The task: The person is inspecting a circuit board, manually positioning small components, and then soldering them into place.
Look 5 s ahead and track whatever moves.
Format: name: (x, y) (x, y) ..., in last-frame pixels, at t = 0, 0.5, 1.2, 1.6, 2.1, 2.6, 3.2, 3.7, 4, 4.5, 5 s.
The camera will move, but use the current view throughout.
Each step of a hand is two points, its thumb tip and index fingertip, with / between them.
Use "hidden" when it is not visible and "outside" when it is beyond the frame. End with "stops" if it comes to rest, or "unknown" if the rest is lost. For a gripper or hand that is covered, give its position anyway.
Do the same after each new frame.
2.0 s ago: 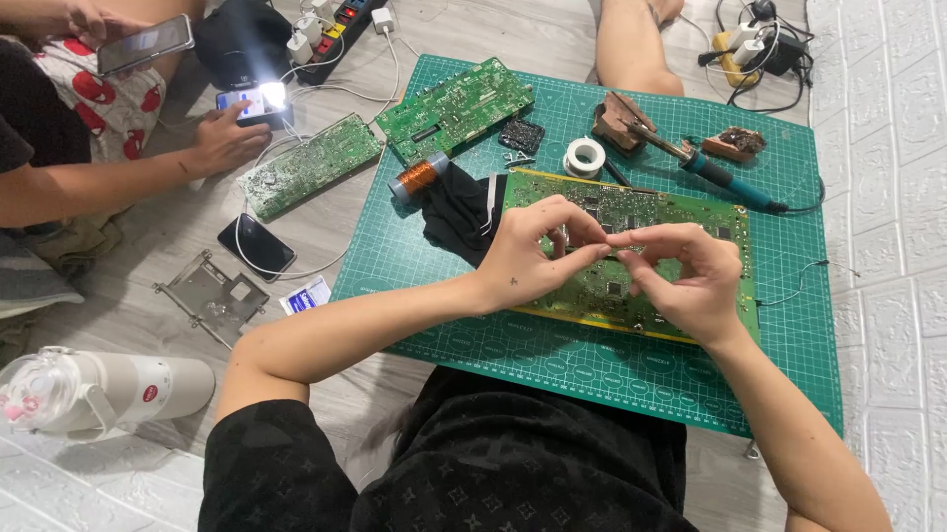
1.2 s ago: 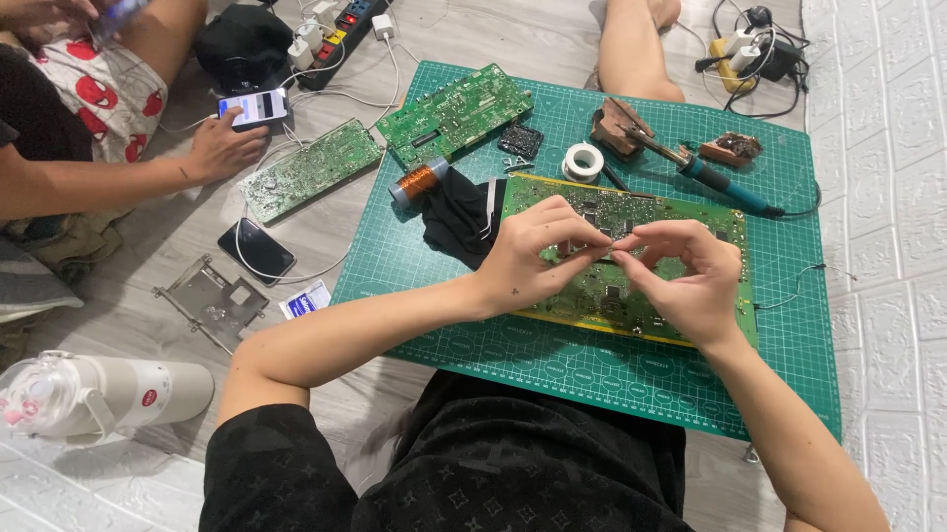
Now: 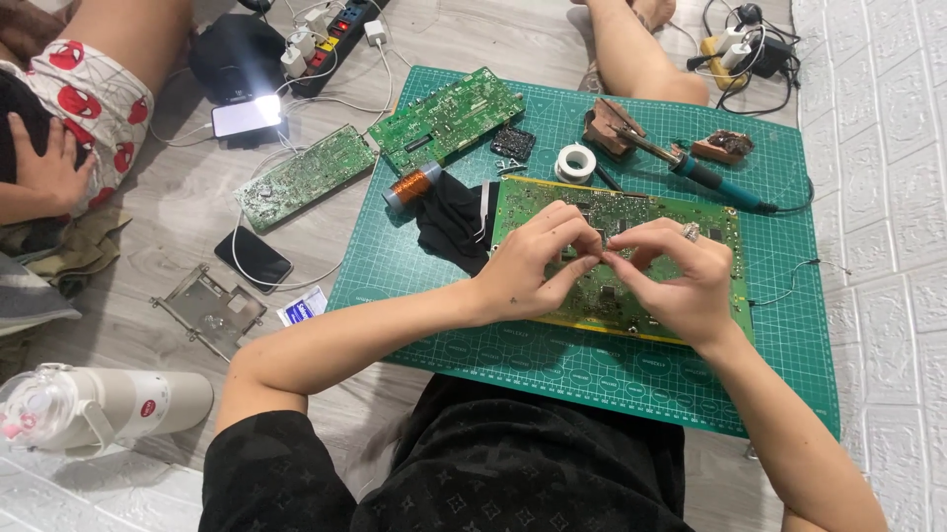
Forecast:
left hand: (596, 252)/(595, 255) (597, 263)/(598, 264) (574, 243)/(577, 239) (578, 251)/(585, 241) (579, 249)/(583, 251) (585, 253)/(587, 255) (581, 264)/(585, 257) (583, 263)/(587, 256) (583, 261)/(587, 254) (584, 249)/(589, 251) (605, 234)/(607, 238)
right hand: (613, 252)/(611, 243) (625, 246)/(616, 253) (745, 208)/(740, 216) (788, 219)/(787, 214) (755, 224)/(754, 219) (770, 220)/(766, 217) (776, 222)/(774, 217) (778, 222)/(777, 217) (781, 220)/(777, 215) (707, 256)/(698, 248) (630, 243)/(633, 222)

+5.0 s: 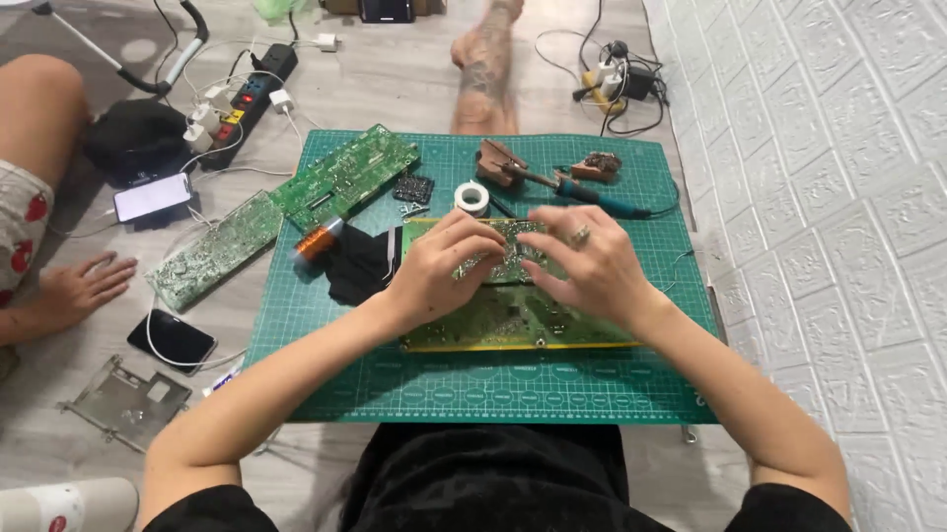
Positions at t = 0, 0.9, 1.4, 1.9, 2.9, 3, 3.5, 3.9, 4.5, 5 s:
left hand: (501, 249)/(502, 252) (505, 260)/(511, 265) (512, 274)/(515, 279) (511, 275)/(511, 281) (504, 268)/(504, 269) (505, 269)/(504, 270) (510, 276)/(508, 277) stops
right hand: (524, 253)/(522, 235) (520, 270)/(518, 277) (527, 274)/(523, 280) (522, 280)/(522, 288) (529, 277)/(527, 273) (529, 279)/(524, 269) (523, 287)/(521, 283) (522, 300)/(522, 290) (522, 295)/(527, 288) (520, 292)/(527, 285)

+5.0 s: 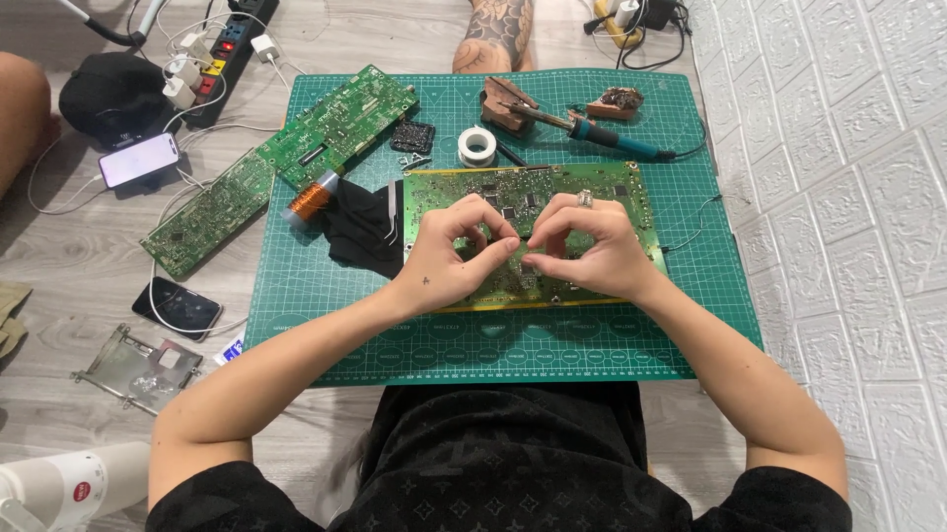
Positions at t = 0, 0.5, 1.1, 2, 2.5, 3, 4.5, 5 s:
right hand: (525, 256)/(532, 248) (529, 243)/(536, 238) (530, 242)/(528, 236) (534, 244)/(525, 242) (527, 252)/(525, 245) (525, 247)/(527, 243) (529, 242)/(526, 239) (539, 240)/(527, 242)

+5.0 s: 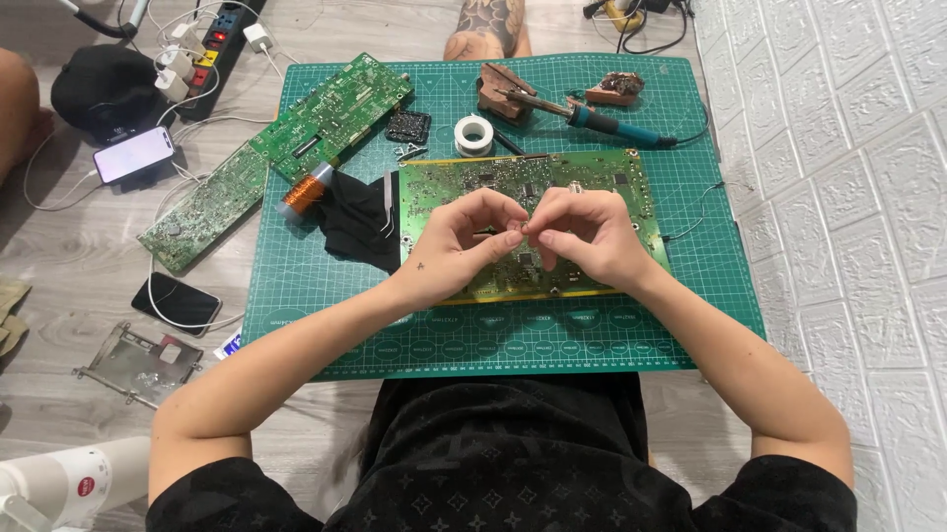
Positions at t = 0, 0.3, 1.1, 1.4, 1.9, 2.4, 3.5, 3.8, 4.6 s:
left hand: (521, 234)/(526, 217) (522, 236)/(527, 217) (525, 242)/(527, 230) (526, 251)/(530, 239) (527, 246)/(527, 237) (517, 233)/(522, 222) (511, 227)/(514, 215) (512, 231)/(514, 222) (513, 238)/(518, 226)
right hand: (540, 232)/(527, 234) (536, 237)/(527, 234) (530, 252)/(533, 243) (532, 255)/(534, 252) (535, 245)/(534, 246) (528, 232)/(526, 231) (518, 225)/(514, 229) (522, 229)/(514, 237) (529, 229)/(524, 241)

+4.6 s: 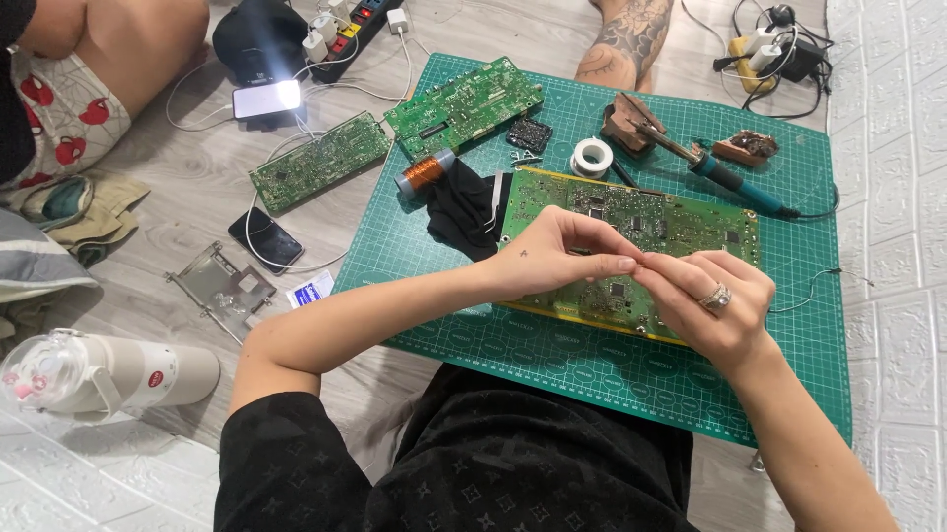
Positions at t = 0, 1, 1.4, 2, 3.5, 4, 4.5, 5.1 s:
left hand: (630, 267)/(634, 257) (643, 274)/(650, 271) (641, 276)/(645, 276) (654, 289)/(654, 295) (641, 283)/(643, 280) (643, 286)/(653, 263) (646, 283)/(649, 265) (651, 284)/(652, 276)
right hand: (656, 263)/(644, 273) (637, 292)/(646, 266) (639, 296)/(645, 262) (642, 318)/(639, 273) (646, 279)/(653, 242) (648, 277)/(656, 258) (647, 275)/(653, 260) (648, 276)/(650, 264)

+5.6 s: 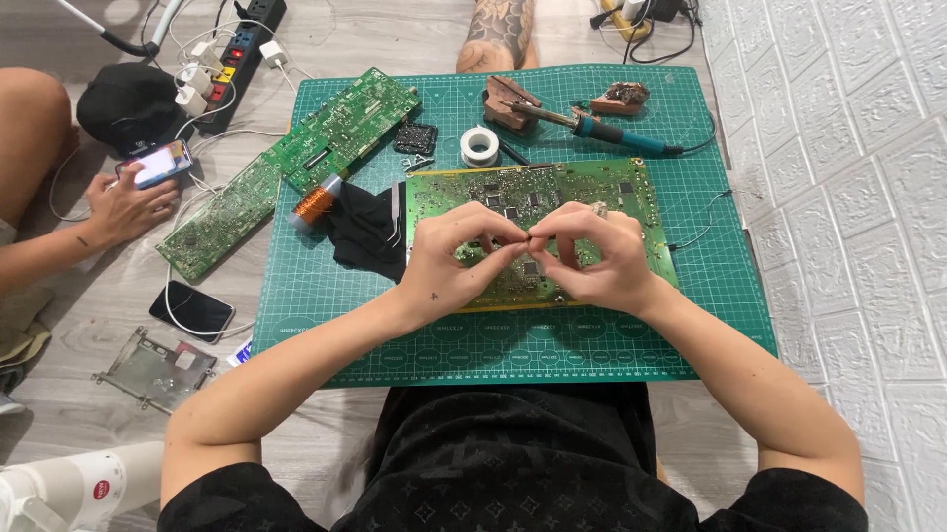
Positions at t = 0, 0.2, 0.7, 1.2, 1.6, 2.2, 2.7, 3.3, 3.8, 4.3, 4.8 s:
left hand: (521, 243)/(525, 239) (520, 242)/(527, 238) (525, 250)/(530, 238) (521, 242)/(526, 228) (519, 240)/(523, 226) (508, 226)/(510, 212) (508, 233)/(504, 208) (493, 234)/(496, 224) (496, 241)/(490, 213) (493, 242)/(501, 222) (481, 237)/(493, 223)
right hand: (535, 246)/(530, 232) (533, 250)/(527, 232) (536, 252)/(529, 230) (533, 254)/(523, 234) (535, 258)/(519, 236) (546, 284)/(518, 256) (522, 289)/(498, 264) (536, 284)/(512, 267) (546, 280)/(530, 264) (570, 283)/(529, 243) (566, 304)/(519, 242)

